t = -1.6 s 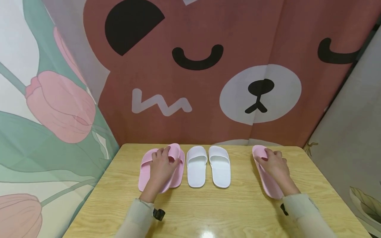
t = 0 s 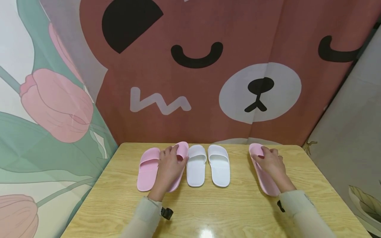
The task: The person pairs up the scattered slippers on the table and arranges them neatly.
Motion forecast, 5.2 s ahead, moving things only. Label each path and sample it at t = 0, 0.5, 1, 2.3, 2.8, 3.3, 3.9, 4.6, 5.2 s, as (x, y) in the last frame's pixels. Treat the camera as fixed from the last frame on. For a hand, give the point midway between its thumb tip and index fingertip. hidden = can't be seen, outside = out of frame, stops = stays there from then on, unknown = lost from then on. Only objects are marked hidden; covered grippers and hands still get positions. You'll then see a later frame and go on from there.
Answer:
pink slipper: (176, 167) (179, 168) (182, 168) (194, 167) (200, 167) (206, 168) (210, 168) (218, 168) (225, 168)
left hand: (184, 152) (187, 152) (191, 152) (202, 152) (209, 153) (214, 153) (218, 153) (227, 153) (234, 154)

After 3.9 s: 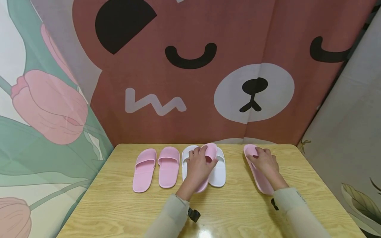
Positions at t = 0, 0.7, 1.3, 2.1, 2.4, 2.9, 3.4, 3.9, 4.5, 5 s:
pink slipper: (205, 168) (213, 168) (220, 168) (229, 167) (231, 167) (235, 168) (237, 168) (238, 169) stops
left hand: (213, 153) (222, 153) (229, 153) (237, 152) (239, 152) (242, 154) (245, 154) (245, 157) stops

